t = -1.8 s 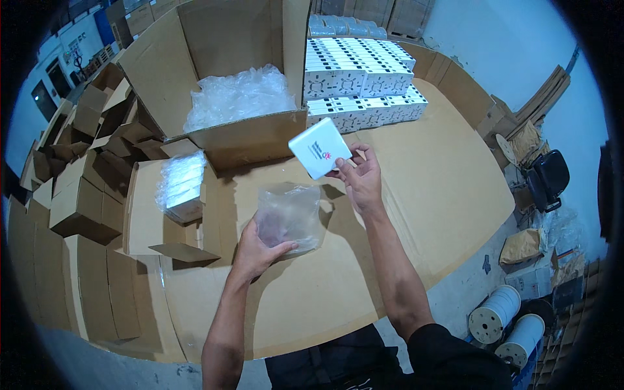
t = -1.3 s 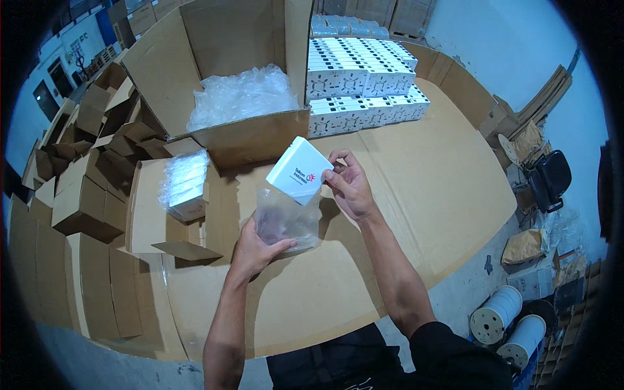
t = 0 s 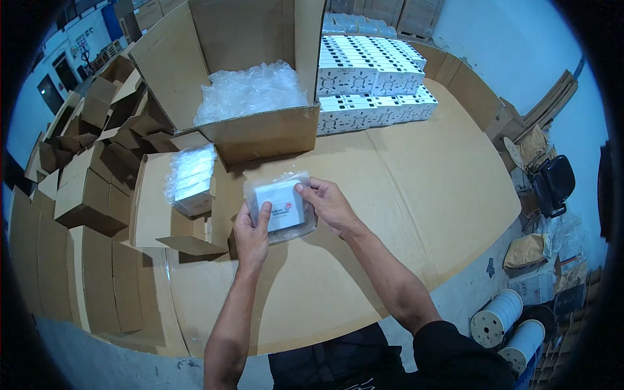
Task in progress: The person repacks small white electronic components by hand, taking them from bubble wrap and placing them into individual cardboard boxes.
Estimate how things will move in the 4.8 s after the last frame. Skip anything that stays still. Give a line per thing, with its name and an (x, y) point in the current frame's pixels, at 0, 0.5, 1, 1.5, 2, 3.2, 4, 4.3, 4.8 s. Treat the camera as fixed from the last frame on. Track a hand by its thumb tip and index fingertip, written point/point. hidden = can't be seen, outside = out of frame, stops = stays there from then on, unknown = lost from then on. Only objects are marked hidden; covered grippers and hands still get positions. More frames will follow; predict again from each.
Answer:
white square plastic box with logo: (280, 206) (284, 204) (284, 205) (288, 211) (287, 211) (283, 214) (187, 189) (191, 212) (195, 208)
clear plastic bag: (281, 208) (282, 201) (280, 201) (284, 208) (284, 209) (282, 214) (183, 189) (188, 213) (192, 208)
left hand: (268, 202)/(267, 199) (250, 201)/(260, 199) (274, 204)/(266, 189) (274, 210)/(270, 209) (270, 204)/(258, 214) (289, 219)/(282, 203) (295, 298)/(270, 269) stops
right hand: (295, 189)/(289, 190) (306, 180)/(291, 181) (296, 200)/(289, 185) (300, 200)/(311, 203) (313, 197)/(303, 182) (303, 216)/(292, 200) (218, 186)/(213, 169) (209, 199)/(201, 193) (207, 200)/(204, 192)

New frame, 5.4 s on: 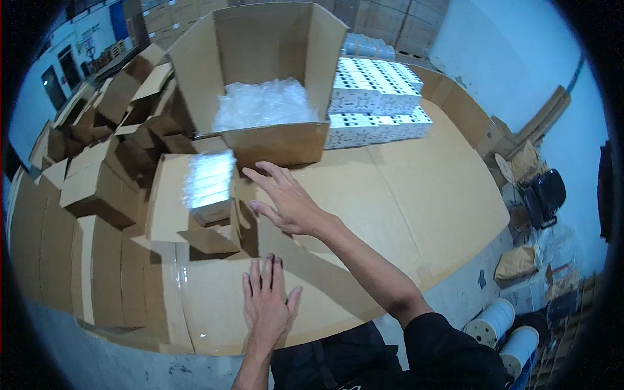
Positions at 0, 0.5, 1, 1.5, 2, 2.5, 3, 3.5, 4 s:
white square plastic box with logo: hidden (399, 105) (399, 105) (399, 105) (396, 102) (417, 112) (341, 177) (300, 181) (296, 190)
left hand: (299, 291)/(277, 263) (302, 253)/(285, 221) (306, 223)/(289, 195) unknown
right hand: (254, 205)/(249, 170) (342, 198)/(343, 172) (383, 175)/(386, 154) (405, 120)/(408, 102) (410, 107)/(411, 92) (422, 120)/(421, 109) (346, 185)/(350, 170) (318, 193)/(318, 182) (314, 199)/(320, 184)

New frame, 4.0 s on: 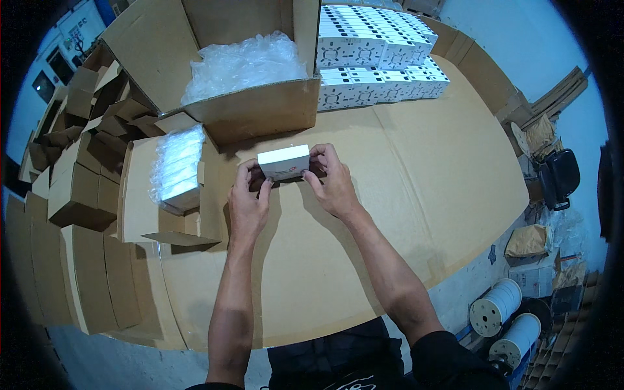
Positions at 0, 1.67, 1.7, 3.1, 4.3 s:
clear plastic bag: hidden (221, 25) (218, 23) (298, 221) (298, 218)
left hand: (267, 180)/(260, 162) (218, 18)/(211, 19) (214, 16)/(208, 17) (273, 190)/(277, 194) (258, 187)/(269, 197)
right hand: (307, 172)/(314, 154) (322, 169)/(323, 149) (323, 169)/(323, 149) (305, 195)/(301, 198) (322, 180)/(325, 204)

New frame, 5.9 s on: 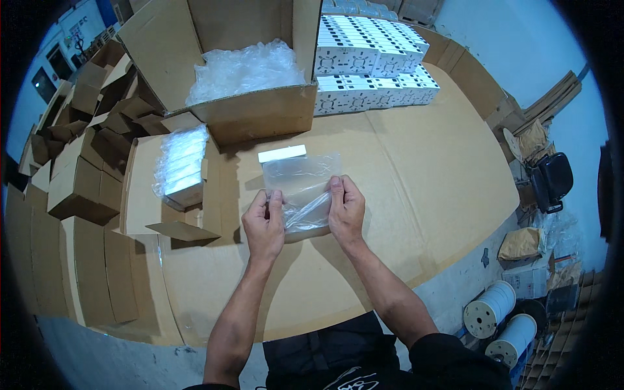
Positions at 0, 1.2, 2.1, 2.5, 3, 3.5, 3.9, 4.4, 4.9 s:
white square plastic box with logo: (283, 160) (283, 160) (283, 160) (283, 160) (283, 160) (285, 161) (304, 140) (305, 130) (298, 157)
clear plastic bag: (303, 194) (301, 199) (295, 206) (298, 209) (298, 195) (293, 193) (290, 194) (295, 200) (289, 199)
left hand: (277, 194)/(283, 203) (294, 205)/(288, 194) (300, 209)/(288, 191) (305, 219)/(292, 192) (303, 222)/(289, 196) (298, 222)/(280, 189) stops
right hand: (335, 178)/(328, 193) (323, 181)/(318, 190) (298, 190)/(297, 183) (294, 201)/(290, 193) (312, 148)/(301, 122) (303, 168)/(296, 142) (319, 151)/(320, 128) (329, 145)/(338, 134) (324, 157)/(332, 144)

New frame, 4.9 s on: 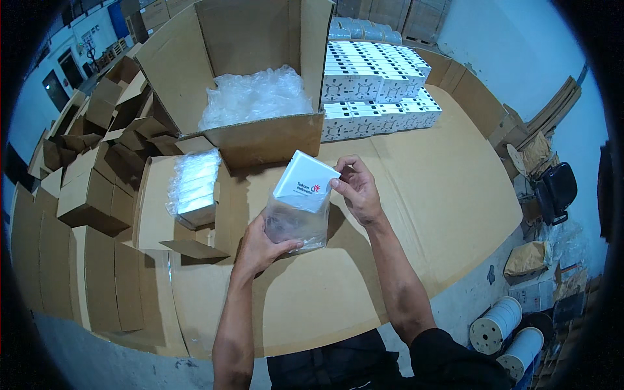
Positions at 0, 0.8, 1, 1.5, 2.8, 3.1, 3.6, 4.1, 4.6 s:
white square plastic box with logo: (305, 182) (296, 215) (288, 206) (293, 218) (294, 216) (295, 218) (294, 218) (297, 215) (298, 214)
clear plastic bag: (296, 221) (294, 221) (287, 213) (289, 216) (288, 213) (289, 215) (289, 213) (291, 212) (296, 215)
left hand: (303, 245)/(286, 211) (290, 219)/(283, 207) (280, 210)/(274, 203) (265, 203)/(272, 199) (282, 213)/(280, 205) (275, 207)/(270, 211) (275, 206)/(270, 209) (285, 222)/(272, 218) (290, 221)/(284, 205)
right hand: (330, 182)/(337, 170) (315, 190)/(315, 182) (306, 195)/(303, 187) (306, 187)/(296, 189) (307, 206)/(303, 202) (307, 205)/(322, 205) (313, 217)/(304, 204) (310, 211)/(301, 199) (312, 215)/(305, 199)

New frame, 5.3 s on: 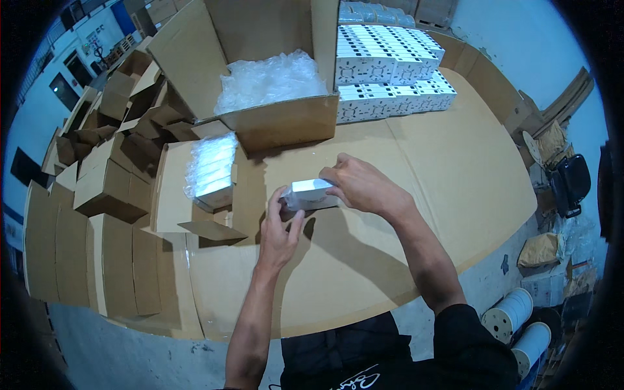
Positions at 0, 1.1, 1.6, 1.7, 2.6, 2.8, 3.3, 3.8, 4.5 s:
white square plastic box with logo: (314, 194) (212, 204) stops
clear plastic bag: (309, 195) (209, 205) stops
white square plastic box with logo: hidden hidden hidden hidden (417, 70) (417, 70) (410, 72) (414, 85) (311, 162)
left hand: (304, 215)/(285, 189) (309, 283)/(288, 255) (308, 282)/(287, 255) unknown
right hand: (331, 192)/(327, 182) (227, 190)/(220, 185) (230, 197)/(219, 188) (227, 196)/(222, 191) (361, 144)/(362, 119) (402, 106)/(406, 84) (413, 78)/(415, 60) (421, 92)/(420, 80) (331, 177)/(323, 162)

